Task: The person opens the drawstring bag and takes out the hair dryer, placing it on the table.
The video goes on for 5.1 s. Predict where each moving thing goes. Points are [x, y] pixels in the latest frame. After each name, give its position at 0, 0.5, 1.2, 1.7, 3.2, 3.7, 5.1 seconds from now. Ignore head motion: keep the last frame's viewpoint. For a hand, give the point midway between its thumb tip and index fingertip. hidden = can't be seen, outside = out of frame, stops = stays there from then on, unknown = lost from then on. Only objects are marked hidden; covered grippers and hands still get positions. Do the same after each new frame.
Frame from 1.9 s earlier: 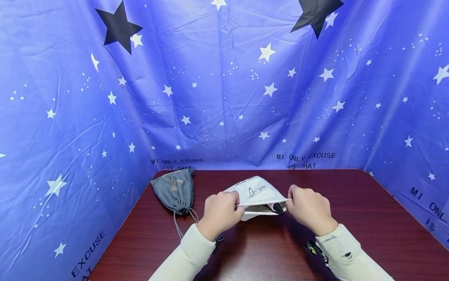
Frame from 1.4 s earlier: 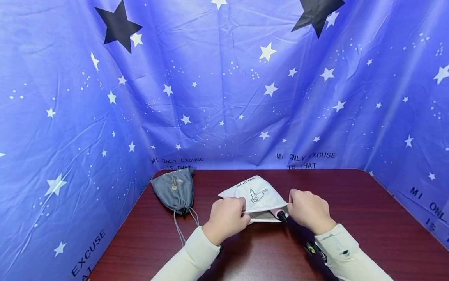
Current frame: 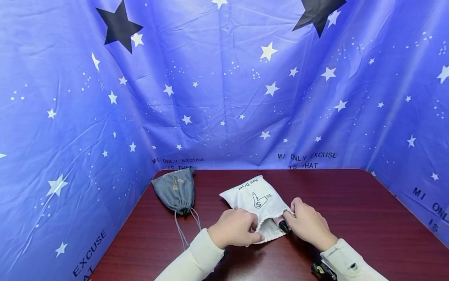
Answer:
pink hair dryer with black cord: [279, 221] [276, 218] [278, 219] [281, 220] [290, 217] stops
left hand: [262, 236] [260, 224] [242, 207] [237, 201] [231, 203] [233, 203] [229, 199]
right hand: [296, 213] [291, 216] [289, 217] [287, 224] [293, 221] [298, 225] [296, 221]

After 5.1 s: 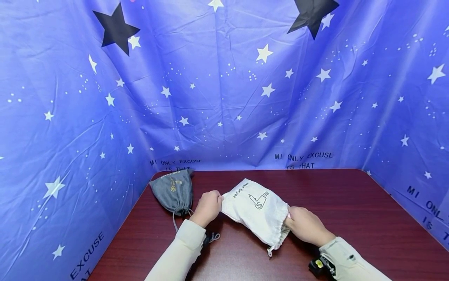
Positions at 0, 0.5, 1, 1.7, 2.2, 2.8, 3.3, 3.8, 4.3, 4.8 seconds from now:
white drawstring bag: [257, 209] [255, 207] [254, 206] [251, 205] [251, 205] [250, 211] [248, 212] [245, 210] stops
pink hair dryer with black cord: [289, 215] [289, 214] [288, 213] [286, 211] [285, 211] [286, 213] [284, 213] [282, 212] [279, 210] [279, 209]
left hand: [227, 200] [225, 199] [223, 200] [221, 199] [219, 199] [224, 199] [223, 197] [219, 193] stops

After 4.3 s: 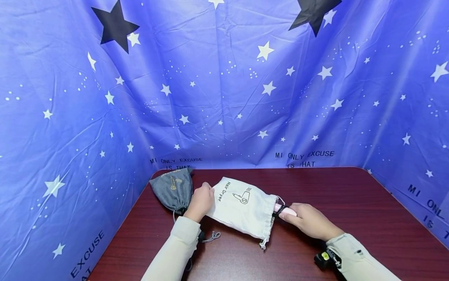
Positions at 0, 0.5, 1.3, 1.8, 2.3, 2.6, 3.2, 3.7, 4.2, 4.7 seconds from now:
right hand: [292, 219] [293, 219] [294, 218] [296, 218] [297, 218] [297, 218] [300, 217] [301, 217] [303, 217] [305, 216]

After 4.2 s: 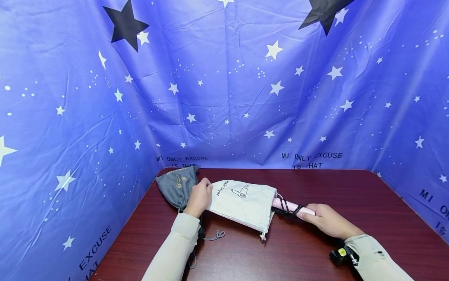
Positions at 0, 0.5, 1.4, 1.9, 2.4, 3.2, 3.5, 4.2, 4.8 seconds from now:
pink hair dryer with black cord: [281, 204] [281, 203] [282, 201] [283, 201] [285, 200] [287, 199] [287, 199] [290, 195] [294, 192]
right hand: [309, 218] [311, 218] [314, 217] [315, 216] [316, 215] [318, 214] [318, 214] [321, 212] [324, 210]

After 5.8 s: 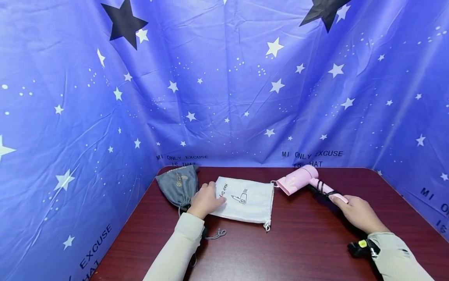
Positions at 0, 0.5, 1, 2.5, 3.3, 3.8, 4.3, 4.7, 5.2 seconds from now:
pink hair dryer with black cord: [313, 181] [327, 180] [339, 177] [349, 178] stops
left hand: [225, 194] [227, 199] [228, 202] [230, 204] [229, 201] [228, 201] [237, 203] [245, 208] [246, 215]
right hand: [343, 204] [355, 202] [366, 201] [372, 206] [377, 197] [340, 186] [265, 202] [265, 208] [264, 213]

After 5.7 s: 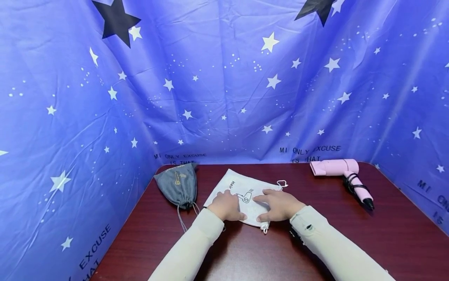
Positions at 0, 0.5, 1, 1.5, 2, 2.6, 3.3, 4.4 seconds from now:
white drawstring bag: [245, 198] [249, 197] [253, 197] [260, 196] [263, 195] [272, 193] [279, 190] [287, 188]
left hand: [245, 212] [248, 214] [251, 210] [252, 210] [259, 212] [265, 209] [270, 207] [278, 202]
right hand: [262, 210] [264, 210] [267, 211] [270, 211] [272, 211] [278, 209] [285, 206] [292, 200]

